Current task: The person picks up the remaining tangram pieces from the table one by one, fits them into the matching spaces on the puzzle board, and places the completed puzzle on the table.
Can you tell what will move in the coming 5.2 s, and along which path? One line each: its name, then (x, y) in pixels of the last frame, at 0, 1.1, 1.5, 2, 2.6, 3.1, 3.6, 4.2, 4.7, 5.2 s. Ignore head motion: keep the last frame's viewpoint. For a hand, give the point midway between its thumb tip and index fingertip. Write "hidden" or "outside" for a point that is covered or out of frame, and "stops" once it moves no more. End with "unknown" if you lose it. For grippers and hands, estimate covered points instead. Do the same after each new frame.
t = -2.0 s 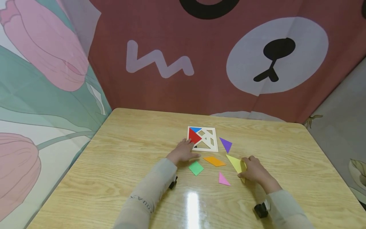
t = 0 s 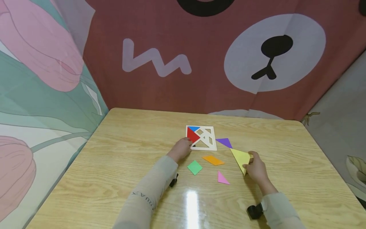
large yellow triangle piece: (242, 158) (234, 153) (230, 151) (226, 149) (220, 146) (216, 146) (214, 145) (211, 143) (210, 142) (207, 143)
right hand: (249, 160) (242, 152) (238, 149) (234, 147) (227, 144) (223, 143) (220, 143) (217, 140) (215, 139) (213, 140)

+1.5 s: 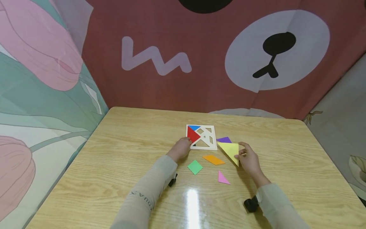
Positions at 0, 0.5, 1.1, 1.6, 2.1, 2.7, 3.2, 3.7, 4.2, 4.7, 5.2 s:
large yellow triangle piece: (231, 151) (227, 148) (221, 146) (216, 145) (214, 144) (211, 142) (210, 141) (207, 142) (204, 142) stops
right hand: (239, 149) (234, 147) (228, 144) (224, 143) (221, 142) (218, 140) (216, 139) (213, 139) (209, 139) stops

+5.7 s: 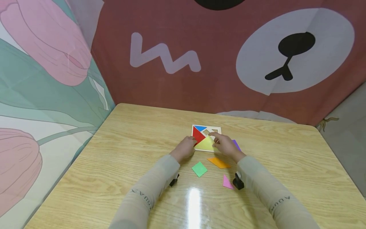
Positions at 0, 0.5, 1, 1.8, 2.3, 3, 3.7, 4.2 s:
right hand: (212, 140) (211, 140) (208, 141) (213, 146) (212, 153) (218, 162) (220, 162) (220, 160)

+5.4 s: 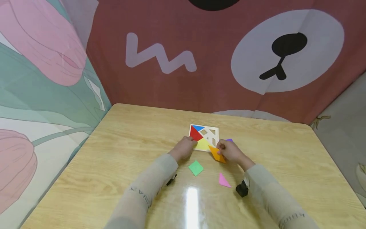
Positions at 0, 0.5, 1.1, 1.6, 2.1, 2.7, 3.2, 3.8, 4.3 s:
orange parallelogram piece: (217, 154) (217, 149) (217, 145) (218, 142) (217, 141) (216, 140) stops
right hand: (220, 152) (221, 146) (221, 143) (223, 140) (223, 139) (222, 138) stops

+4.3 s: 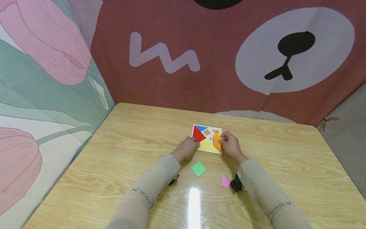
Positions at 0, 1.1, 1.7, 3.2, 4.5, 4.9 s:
right hand: (222, 139) (221, 141) (221, 142) (213, 154) (201, 166) (200, 168)

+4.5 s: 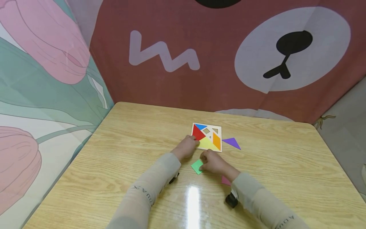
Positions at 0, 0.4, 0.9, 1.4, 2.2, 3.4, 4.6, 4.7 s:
green square piece: (198, 166) (198, 166) (198, 166) (197, 166) (204, 167) (207, 158) (209, 144) (209, 144)
right hand: (202, 164) (200, 166) (199, 167) (199, 166) (205, 162) (210, 153) (214, 141) (214, 140)

